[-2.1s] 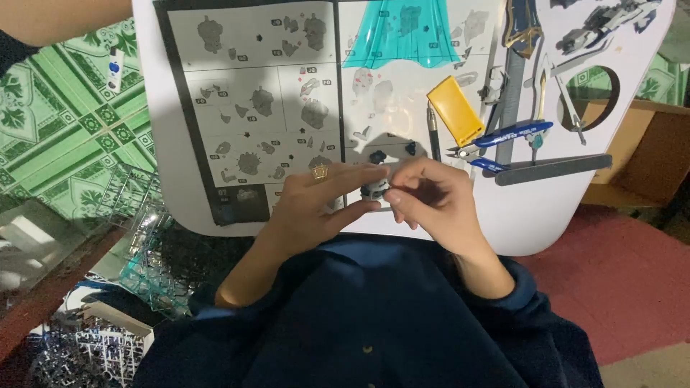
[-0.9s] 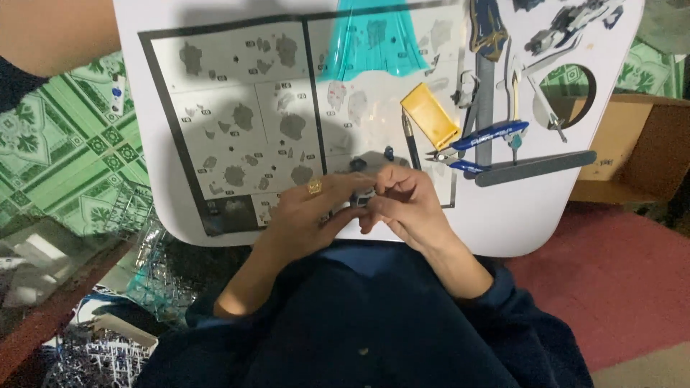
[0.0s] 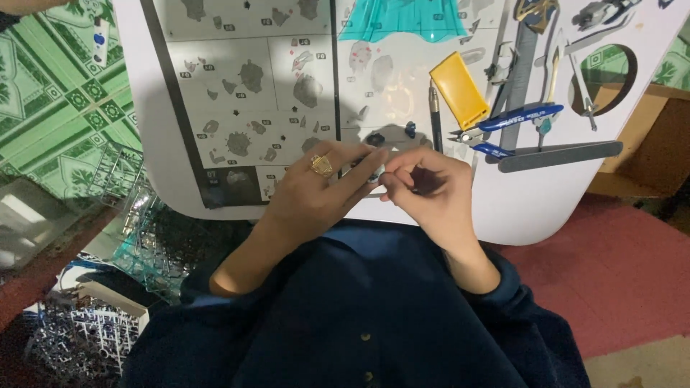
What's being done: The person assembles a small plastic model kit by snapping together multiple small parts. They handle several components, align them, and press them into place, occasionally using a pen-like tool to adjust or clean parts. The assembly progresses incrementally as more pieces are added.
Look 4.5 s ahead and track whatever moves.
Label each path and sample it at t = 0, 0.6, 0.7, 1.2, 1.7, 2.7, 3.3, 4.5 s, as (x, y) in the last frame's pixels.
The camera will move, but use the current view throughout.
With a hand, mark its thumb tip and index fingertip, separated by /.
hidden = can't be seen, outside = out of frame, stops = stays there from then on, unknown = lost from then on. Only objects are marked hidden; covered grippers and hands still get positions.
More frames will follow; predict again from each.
model robot head assembly: (374, 176) (356, 166) (360, 169) (380, 183) (367, 172) (369, 185) (373, 183) (345, 162)
small white and gold armor piece: hidden hidden hidden hidden (414, 159) hidden hidden (404, 146)
left hand: (372, 184)/(383, 150) (363, 184)/(360, 146) (369, 194)/(363, 150) (374, 185)/(384, 157) (380, 193)/(374, 156) (371, 208)/(375, 163) (373, 209)/(371, 161) (345, 182)/(348, 146)
right hand: (385, 179)/(386, 171) (411, 170)/(410, 168) (399, 178)/(400, 171) (389, 182)/(392, 171) (427, 175)/(425, 171) (405, 171)/(411, 162) (384, 198)/(394, 162) (497, 44)/(489, 30)

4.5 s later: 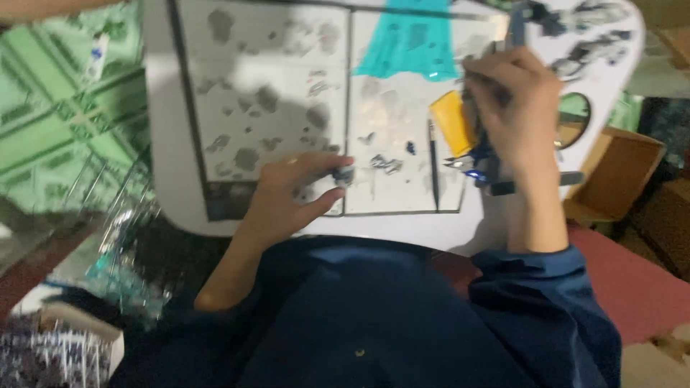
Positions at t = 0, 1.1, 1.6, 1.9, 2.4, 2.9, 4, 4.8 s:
left hand: (341, 193)/(347, 160) (342, 197)/(342, 165) (349, 206)/(332, 176) (349, 205)/(336, 174) (349, 205)/(341, 174) (345, 195)/(338, 163) (348, 199)/(341, 172) (348, 208)/(340, 169)
right hand: (474, 80)/(468, 68) (366, 190)/(371, 180) (364, 193)/(368, 184) (365, 193)/(371, 183) (364, 193)/(369, 184) (360, 188)/(367, 179) (354, 192)/(359, 185) (357, 194)/(363, 185)

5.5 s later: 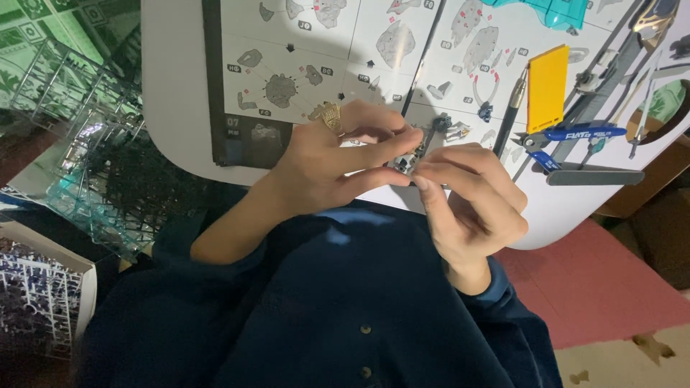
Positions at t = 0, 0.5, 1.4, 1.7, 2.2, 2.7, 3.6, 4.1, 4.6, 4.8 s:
left hand: (403, 180)/(418, 138) (406, 179)/(419, 136) (408, 182)/(417, 142) (409, 177)/(418, 142) (407, 176)/(417, 151) (409, 171)/(422, 159) (401, 187)/(410, 168) (397, 184)/(411, 151) (385, 186)/(398, 155) (389, 183)/(407, 151)
right hand: (415, 172)/(428, 164) (415, 173)/(428, 166) (419, 170)/(437, 159) (423, 171)/(438, 161) (418, 170)/(441, 166) (417, 175)/(438, 167) (422, 181)/(436, 172) (418, 180)/(425, 171) (430, 171)/(441, 161) (429, 166)/(438, 158)

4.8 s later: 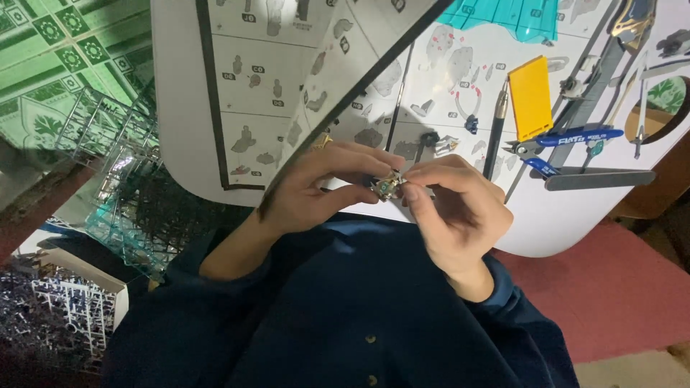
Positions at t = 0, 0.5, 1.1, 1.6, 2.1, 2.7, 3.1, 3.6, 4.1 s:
model robot head assembly: (388, 186) (391, 193) (391, 185) (389, 179) (384, 179) (389, 182) (390, 190) (391, 177) (391, 168)
left hand: (373, 200)/(387, 170) (379, 209)/(392, 178) (378, 200)/(388, 164) (371, 179)/(389, 156) (369, 174)/(385, 156) (373, 182)/(388, 160) (376, 192)/(391, 172) (375, 174)/(395, 151) (383, 185)/(396, 145)
right hand: (409, 182)/(417, 175) (408, 189)/(418, 181) (414, 179)/(411, 172) (415, 177)/(411, 174) (417, 178)/(417, 177) (416, 178)/(415, 176) (410, 188)/(417, 182) (413, 178)/(414, 177) (417, 166)/(413, 167)

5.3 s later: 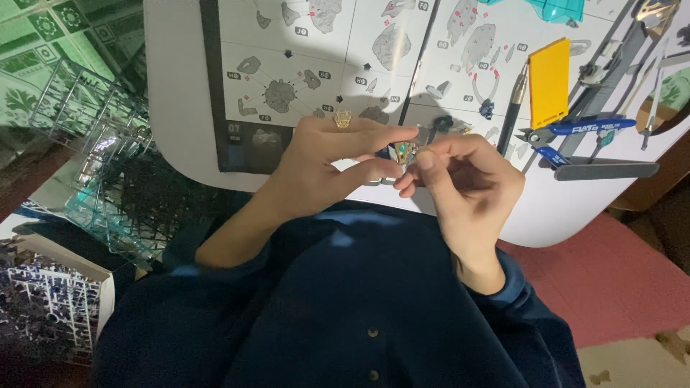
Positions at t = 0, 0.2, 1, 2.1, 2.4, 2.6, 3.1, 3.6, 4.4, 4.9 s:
model robot head assembly: (401, 153) (401, 159) (405, 161) (428, 189) (429, 198) (431, 195) (422, 194) (421, 195) (408, 149) (416, 176)
left hand: (392, 170)/(411, 129) (393, 174)/(410, 141) (394, 158)/(423, 125) (411, 196)/(431, 177) (414, 201)/(435, 180) (413, 199)/(435, 176) (401, 194)/(427, 179) (405, 198)/(426, 176) (388, 156)/(409, 129) (387, 183)/(414, 157)
right hand: (428, 155)/(427, 151) (423, 159)/(426, 154) (429, 163)/(431, 157) (450, 190)/(458, 177) (449, 191)/(461, 182) (451, 190)/(463, 181) (445, 196)/(432, 173) (444, 190)/(437, 184) (609, 27)/(630, 19) (592, 45)/(605, 25)

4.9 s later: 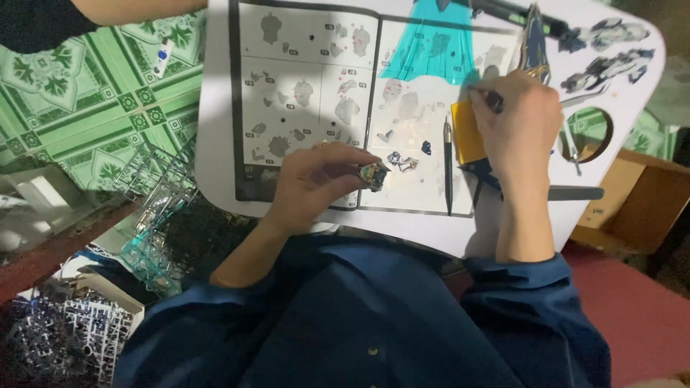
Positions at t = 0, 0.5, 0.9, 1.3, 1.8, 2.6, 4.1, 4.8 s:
model robot head assembly: (373, 176) (449, 50) outside (685, 84) outside outside outside outside
tiny gray plastic part: hidden hidden (565, 123) outside outside outside outside outside
left hand: (356, 184)/(367, 161) (418, 46)/(444, 31) outside (644, 92)/outside unknown
right hand: (478, 96)/(481, 85) (501, 106)/(505, 100) (571, 132)/(590, 132) outside outside outside outside outside

